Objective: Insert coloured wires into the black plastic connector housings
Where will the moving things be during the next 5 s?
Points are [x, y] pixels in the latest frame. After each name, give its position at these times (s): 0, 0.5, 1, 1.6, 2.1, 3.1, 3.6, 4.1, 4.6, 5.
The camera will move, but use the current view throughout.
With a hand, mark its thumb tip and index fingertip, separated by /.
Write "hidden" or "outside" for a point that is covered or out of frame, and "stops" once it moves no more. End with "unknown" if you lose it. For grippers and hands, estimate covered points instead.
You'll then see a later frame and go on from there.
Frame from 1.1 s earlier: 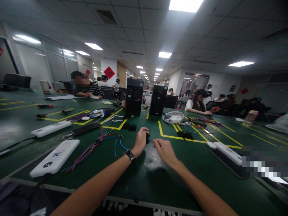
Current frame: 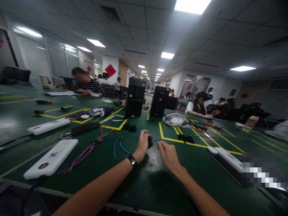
black plastic connector housing: [150, 142] [146, 144] [148, 139] [141, 130] stops
black plastic connector housing: [181, 137] [181, 137] [181, 137] [181, 137] [181, 137] [181, 137] [181, 137] [181, 137] [182, 136] [175, 135]
bundle of coloured wires: [90, 149] [90, 149] [90, 149] [90, 147] [112, 149] [152, 162] [209, 171] [231, 177] [218, 165] [218, 165]
blue wire: [155, 142] [158, 143] [126, 151] [126, 151] [129, 156] hidden hidden hidden hidden hidden
left hand: [148, 134]/[148, 132] [145, 133]/[147, 134] [138, 129]/[138, 124] [110, 133]/[108, 130] [118, 139]/[122, 134] [109, 151]/[116, 141] [143, 159]/[151, 149] [174, 145]/[176, 138] [187, 138]/[182, 136] [179, 140]/[176, 133]
right hand: [157, 143]/[156, 151] [155, 146]/[155, 149] [149, 142]/[151, 139] [144, 128]/[144, 130] [127, 141]/[129, 140] [143, 155]/[140, 149] [201, 164]/[195, 159] [206, 158]/[206, 152] [215, 130]/[211, 132] [223, 127]/[218, 126]

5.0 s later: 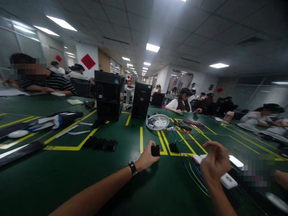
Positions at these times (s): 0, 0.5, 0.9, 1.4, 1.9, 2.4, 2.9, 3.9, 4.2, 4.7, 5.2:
black plastic connector housing: [155, 151] [131, 160] [126, 159] [123, 158] [124, 160] [126, 158] [121, 158] [126, 166] [127, 168] [128, 168] [121, 161]
red wire: hidden [191, 147] [162, 179] [147, 183] [149, 191] [151, 190] [148, 194] [153, 198] [154, 198] [153, 201] [151, 192]
left hand: [160, 159]/[157, 148] [134, 164]/[133, 151] [122, 154]/[125, 148] [120, 154]/[124, 149] [122, 157]/[126, 150] [128, 163]/[130, 151] [123, 159]/[126, 150] [123, 160]/[131, 156] [124, 162]/[133, 161] [126, 163]/[133, 162] [118, 153]/[123, 153]
right hand: [214, 146]/[207, 143] [179, 127]/[178, 123] [140, 151]/[136, 157] [125, 167]/[123, 173] [127, 167]/[125, 176] [128, 167]/[126, 178] [123, 174]/[119, 183] [129, 167]/[133, 155] [131, 166]/[135, 156] [131, 164]/[132, 156] [122, 170]/[124, 172]

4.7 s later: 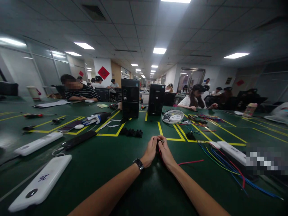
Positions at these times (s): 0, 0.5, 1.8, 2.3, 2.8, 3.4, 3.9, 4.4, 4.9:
black plastic connector housing: [158, 145] [152, 141] [151, 144] [154, 145] [153, 146] [150, 145] [150, 144] [150, 144] [149, 142]
red wire: [179, 164] [176, 160] [172, 158] [177, 155] [177, 156] [174, 158] [175, 161] [173, 161] [169, 160]
left hand: [157, 138]/[161, 140] [149, 133]/[152, 135] [149, 136]/[150, 135] [150, 138]/[151, 136] [150, 138]/[150, 136] [149, 139]/[148, 137] [150, 138]/[149, 137] stops
right hand: [159, 141]/[159, 137] [153, 146]/[154, 148] [155, 149]/[155, 151] [159, 145]/[159, 149] [158, 146]/[159, 150] [155, 149]/[156, 151] [154, 151]/[154, 154] [153, 151]/[153, 154] [151, 149]/[149, 154]

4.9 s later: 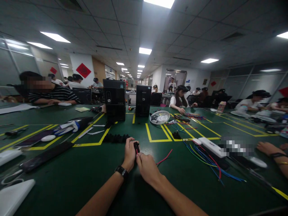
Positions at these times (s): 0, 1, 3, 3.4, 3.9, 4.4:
black plastic connector housing: [136, 147] [139, 146] [134, 138] stops
black plastic connector housing: [177, 136] [177, 136] [177, 136] [177, 136] [178, 136] [170, 142]
red wire: [157, 164] [170, 157] [82, 167] [77, 169] [72, 171] [72, 171]
left hand: [136, 143]/[135, 140] [141, 134]/[142, 138] [90, 160]/[88, 160] [114, 152]/[111, 147] [180, 138]/[175, 131] [178, 150]/[173, 140]
right hand: [138, 156]/[136, 160] [150, 146]/[150, 151] [184, 140]/[181, 139] [199, 142]/[197, 142] [208, 134]/[205, 132] [199, 135]/[198, 131]

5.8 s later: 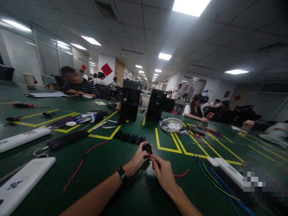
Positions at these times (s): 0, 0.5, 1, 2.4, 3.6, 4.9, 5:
black plastic connector housing: [147, 149] [147, 147] [148, 148] [147, 151] [146, 160] stops
left hand: [148, 154]/[148, 143] [149, 156]/[147, 142] [149, 155]/[147, 143] [150, 151]/[151, 142] [144, 151]/[144, 145] [143, 146]/[142, 144] [144, 147]/[143, 144]
right hand: [153, 159]/[149, 155] [153, 159]/[149, 156] [153, 160]/[148, 156] [152, 163]/[147, 162] [154, 163]/[152, 171] [150, 166]/[147, 171] [152, 164]/[149, 170]

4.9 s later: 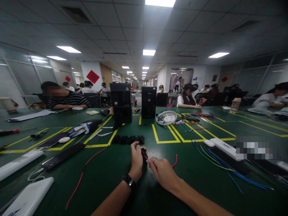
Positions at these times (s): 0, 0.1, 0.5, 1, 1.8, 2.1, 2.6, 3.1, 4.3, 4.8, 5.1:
black plastic connector housing: [134, 139] [134, 139] [134, 139] [134, 139] [134, 139] [134, 139] [134, 139] [134, 139] [134, 139] [146, 139] [160, 137]
black plastic connector housing: [141, 139] [141, 139] [141, 139] [141, 139] [141, 139] [141, 139] [141, 139] [141, 139] [141, 139] [151, 139] [167, 138]
black plastic connector housing: [144, 155] [146, 156] [146, 156] [144, 155] [145, 158] [152, 155] [149, 140] [148, 139] [148, 139] [157, 139] [173, 138]
row of black connector housings: [122, 140] [122, 140] [122, 140] [122, 140] [122, 140] [122, 140] [122, 140] [122, 140] [126, 140] [139, 138] [148, 137]
red wire: [167, 166] [167, 166] [168, 170] [167, 171] [172, 162] [172, 159] hidden hidden hidden [86, 167] [86, 167]
left hand: [140, 145]/[139, 143] [142, 145]/[140, 143] [142, 144]/[141, 143] [141, 144]/[140, 142] [140, 143]/[143, 146] [143, 142]/[146, 144] [158, 159]/[159, 164] [149, 149]/[151, 148] [122, 139]/[121, 130] [143, 138]/[140, 133] [161, 137]/[156, 133]
right hand: [149, 162]/[148, 167] [151, 159]/[150, 165] [146, 168]/[146, 170] [148, 164]/[147, 168] [150, 161]/[152, 155] [152, 163]/[152, 149] [149, 144]/[148, 136] [148, 131]/[148, 134] [188, 199]/[159, 190] [174, 136]/[170, 136] [186, 135]/[185, 135]

